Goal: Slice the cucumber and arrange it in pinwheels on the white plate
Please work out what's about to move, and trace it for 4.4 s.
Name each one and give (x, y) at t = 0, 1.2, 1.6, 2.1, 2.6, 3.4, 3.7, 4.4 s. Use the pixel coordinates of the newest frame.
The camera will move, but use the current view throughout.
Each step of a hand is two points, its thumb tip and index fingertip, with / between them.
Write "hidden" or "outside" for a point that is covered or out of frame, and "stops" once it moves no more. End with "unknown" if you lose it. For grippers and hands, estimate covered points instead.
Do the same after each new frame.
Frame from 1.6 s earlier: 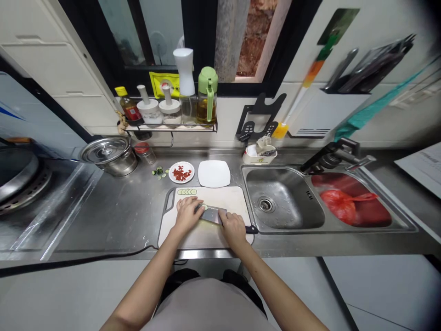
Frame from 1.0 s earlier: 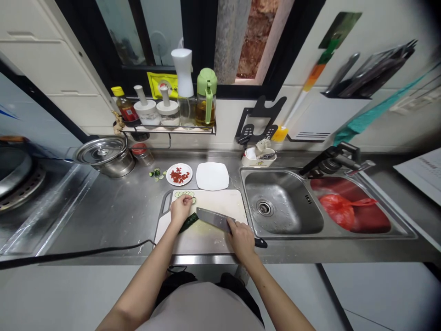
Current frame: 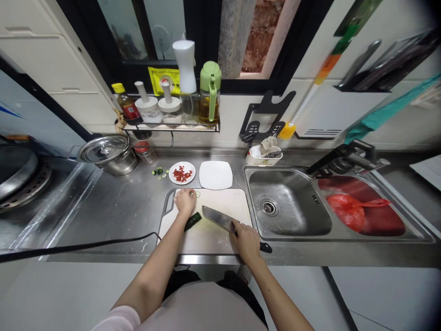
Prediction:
kitchen knife with black handle: (230, 224) (216, 218) (217, 223) (216, 224) (212, 223) (208, 224) (208, 224) (205, 221)
dark green cucumber: (190, 222) (181, 230) (179, 233) (179, 232) stops
left hand: (193, 193)/(194, 193) (190, 218)/(192, 216) (196, 219)/(199, 215) stops
right hand: (234, 230)/(233, 222) (223, 226)/(221, 224) (222, 230)/(223, 231) (221, 231)/(222, 232) (217, 229)/(217, 231) (213, 230)/(213, 231) (212, 230)/(212, 230) (210, 227)/(210, 226)

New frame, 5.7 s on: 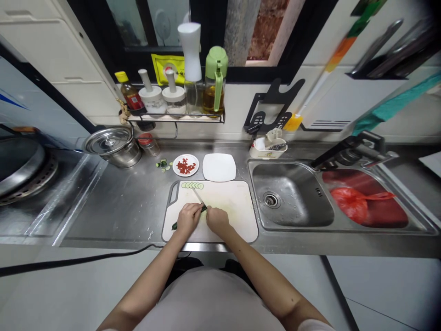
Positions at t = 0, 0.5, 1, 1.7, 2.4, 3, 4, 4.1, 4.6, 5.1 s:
kitchen knife with black handle: (207, 208) (208, 212) (212, 216) (211, 214) (209, 212) (207, 209) (219, 213) (220, 214) (223, 215) (230, 215)
thin cucumber slice: hidden hidden hidden hidden hidden hidden (215, 207) (214, 205) (211, 206) (202, 193)
left hand: (201, 208)/(204, 206) (200, 209)/(204, 206) (200, 208)/(204, 206) (200, 209)/(204, 206) (200, 209)/(204, 206) (200, 209)/(204, 206) (197, 204)/(197, 200) (200, 203)/(200, 199) (211, 205)/(211, 204) (199, 192)/(200, 191)
right hand: (209, 212)/(208, 212) (214, 217)/(212, 217) (217, 222)/(215, 221) (216, 221)/(215, 221) (214, 219)/(213, 219) (211, 214)/(210, 213) (226, 218)/(223, 216) (226, 217)/(223, 214) (223, 217)/(220, 211) (234, 221)/(233, 214)

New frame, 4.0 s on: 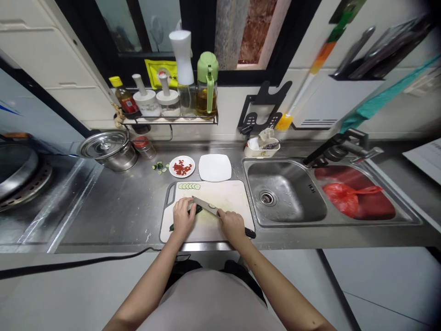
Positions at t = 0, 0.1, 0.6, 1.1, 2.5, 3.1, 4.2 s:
kitchen knife with black handle: (216, 212) (217, 213) (220, 214) (226, 213) (228, 212) (221, 212) (210, 214)
thin cucumber slice: (212, 206) (211, 204) (207, 205) (198, 192) (201, 186) stops
left hand: (194, 204)/(194, 200) (197, 203)/(197, 199) (208, 204)/(208, 204) (196, 192)/(196, 191) (189, 193)/(191, 191) (198, 208)/(199, 206) (196, 207)/(200, 205)
right hand: (223, 216)/(220, 214) (222, 215)/(220, 212) (219, 215)/(217, 210) (230, 219)/(230, 213) (231, 216)/(230, 212) (224, 215)/(225, 217) (213, 217)/(213, 218)

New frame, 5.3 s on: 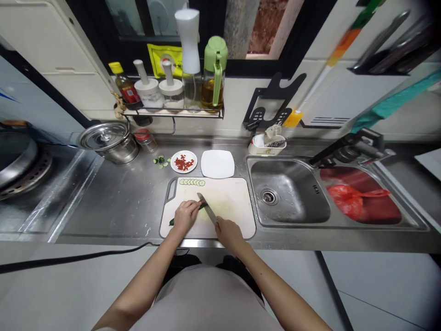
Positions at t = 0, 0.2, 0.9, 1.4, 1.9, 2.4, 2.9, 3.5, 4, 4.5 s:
kitchen knife with black handle: (213, 216) (213, 216) (208, 211) (205, 206) (205, 206) (207, 210) (205, 205) (206, 208) (206, 207) (213, 218)
right hand: (217, 223)/(217, 223) (218, 222)/(217, 222) (213, 216)/(212, 216) (209, 211)/(206, 211) (208, 211)/(206, 210) (212, 216)/(211, 217) (208, 209)/(206, 208) (210, 213)/(209, 213) (210, 213)/(209, 213) (217, 222)/(217, 223)

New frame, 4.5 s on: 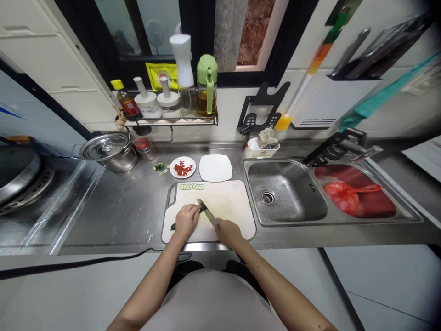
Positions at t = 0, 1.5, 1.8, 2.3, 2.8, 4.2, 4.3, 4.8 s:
kitchen knife with black handle: (214, 221) (226, 214) (231, 215) (237, 215) (237, 214) (234, 213) stops
dark green cucumber: (188, 217) (185, 217) (185, 217) (185, 217) (185, 217) (158, 193) stops
thin cucumber slice: hidden (214, 206) (205, 193) (205, 188) stops
left hand: (198, 209)/(202, 207) (212, 204)/(212, 205) (202, 193)/(203, 193) (201, 187)/(203, 186) (202, 187)/(202, 187) (165, 192)/(160, 188) stops
right hand: (218, 225)/(218, 226) (225, 218)/(223, 210) (235, 222)/(234, 213) (242, 222)/(241, 214) (242, 222)/(241, 214) (236, 218)/(239, 210) stops

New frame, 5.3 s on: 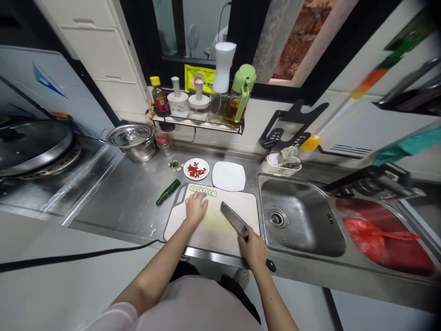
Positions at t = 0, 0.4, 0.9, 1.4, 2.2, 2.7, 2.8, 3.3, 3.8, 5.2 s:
kitchen knife with black handle: (240, 226) (240, 227) (241, 226) (239, 226) (224, 232) (223, 232) (222, 231) (222, 232) (224, 236) (222, 232)
thin cucumber slice: (214, 194) (215, 194) (210, 207) (207, 210) stops
left hand: (207, 200)/(207, 195) (214, 195)/(216, 192) (209, 205)/(212, 204) (204, 207)/(206, 206) stops
right hand: (242, 234)/(246, 226) (241, 235)/(246, 228) (241, 234)/(246, 226) (243, 230)/(243, 226) (230, 237)/(229, 240) (231, 240)/(228, 237) (231, 240)/(227, 237) (231, 241)/(226, 237) (235, 246)/(230, 242) (230, 241)/(226, 238)

